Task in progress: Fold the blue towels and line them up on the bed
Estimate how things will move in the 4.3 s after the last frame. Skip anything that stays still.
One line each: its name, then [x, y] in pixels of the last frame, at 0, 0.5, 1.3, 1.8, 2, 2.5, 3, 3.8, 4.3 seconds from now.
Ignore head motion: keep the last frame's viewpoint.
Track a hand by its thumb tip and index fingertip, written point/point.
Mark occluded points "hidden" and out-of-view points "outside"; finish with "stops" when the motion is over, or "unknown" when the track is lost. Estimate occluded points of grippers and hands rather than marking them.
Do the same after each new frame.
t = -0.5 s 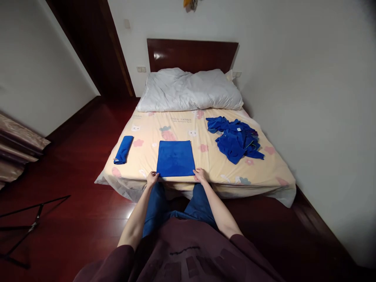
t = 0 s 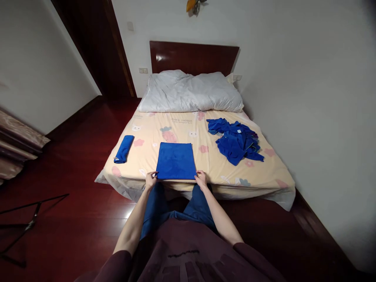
left hand: [156, 176]/[157, 173] [158, 183]/[160, 177] [159, 174]/[162, 172] [159, 172]/[161, 172] [159, 171]/[160, 174] [158, 171]/[158, 175] [158, 171]/[158, 174] [158, 171]/[155, 165] [161, 180]/[165, 171]

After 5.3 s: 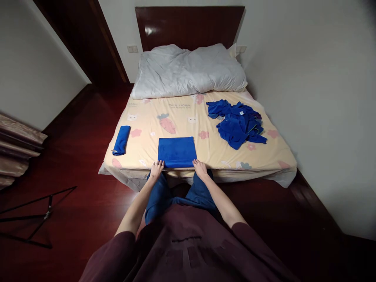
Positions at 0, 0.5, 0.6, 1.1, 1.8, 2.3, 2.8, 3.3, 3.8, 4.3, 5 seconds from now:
left hand: [161, 167]/[166, 162] [158, 167]/[164, 161] [158, 167]/[163, 162] [158, 164]/[159, 164] [157, 161]/[158, 162] [158, 161]/[158, 162] [160, 165]/[163, 161] [157, 168]/[163, 159] [157, 170]/[163, 162] [155, 169]/[162, 163] [158, 162]/[157, 165]
right hand: [196, 165]/[191, 161] [199, 169]/[192, 164] [198, 169]/[192, 164] [196, 165]/[195, 165] [196, 161]/[197, 165] [195, 162]/[196, 164] [196, 165]/[190, 163] [195, 167]/[189, 160] [198, 169]/[190, 162] [198, 166]/[193, 162] [195, 161]/[199, 165]

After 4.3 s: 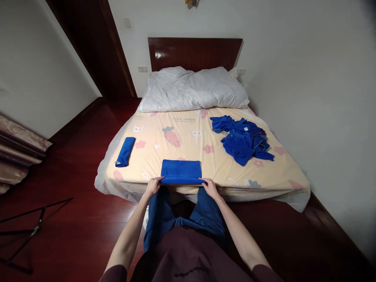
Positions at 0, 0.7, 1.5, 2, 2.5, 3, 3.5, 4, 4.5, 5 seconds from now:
left hand: [158, 183]/[165, 177] [161, 176]/[161, 179] [162, 175]/[161, 175] [161, 177]/[165, 169] [163, 181]/[167, 170] [161, 181]/[169, 173] [161, 183]/[167, 174] [162, 176]/[163, 173] [161, 173]/[160, 173] [161, 173]/[160, 172]
right hand: [203, 183]/[199, 178] [201, 176]/[204, 181] [200, 174]/[204, 180] [201, 177]/[198, 170] [198, 180]/[195, 171] [202, 181]/[194, 174] [203, 182]/[197, 174] [200, 178]/[200, 177] [199, 174]/[203, 177] [199, 173]/[202, 178]

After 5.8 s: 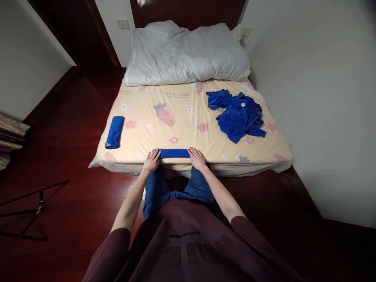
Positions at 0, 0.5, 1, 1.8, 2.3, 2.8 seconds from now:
blue towel: [175, 154] [173, 152] [175, 152] [170, 145] [134, 133] [112, 127]
left hand: [160, 160]/[162, 150] [163, 163]/[162, 162] [167, 151]/[166, 156] [168, 141]/[166, 141] [136, 128]/[133, 124] [117, 121]/[111, 120]
right hand: [191, 156]/[187, 149] [188, 151]/[185, 145] [179, 155]/[176, 149] [175, 153]/[173, 146] [140, 146]/[141, 141] [117, 138]/[120, 135]

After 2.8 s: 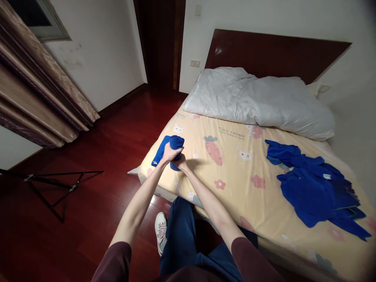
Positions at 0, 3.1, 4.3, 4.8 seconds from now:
blue towel: [305, 196] [305, 196] [204, 212] [214, 232]
left hand: [182, 148]/[177, 145] [198, 236]/[200, 230] [197, 236]/[195, 226] [196, 235]/[194, 227]
right hand: [170, 160]/[173, 157] [289, 208]/[284, 199] [232, 230]/[233, 223] [276, 281]/[270, 261]

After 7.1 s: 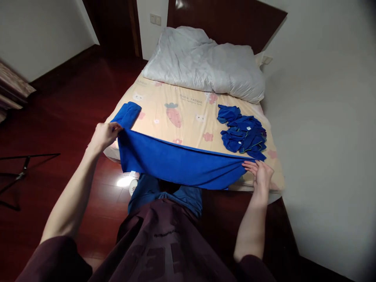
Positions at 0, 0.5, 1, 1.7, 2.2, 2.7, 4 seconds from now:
blue towel: [181, 163] [184, 123] [177, 149] [176, 148] [175, 146] [174, 143] [176, 143]
left hand: [120, 128]/[120, 129] [122, 108]/[121, 108] unknown
right hand: [256, 157]/[254, 162] [248, 148]/[250, 147] [220, 171]/[222, 172] [219, 143]/[220, 141] [221, 140]/[220, 139] [209, 137]/[210, 133] [222, 163]/[223, 160]

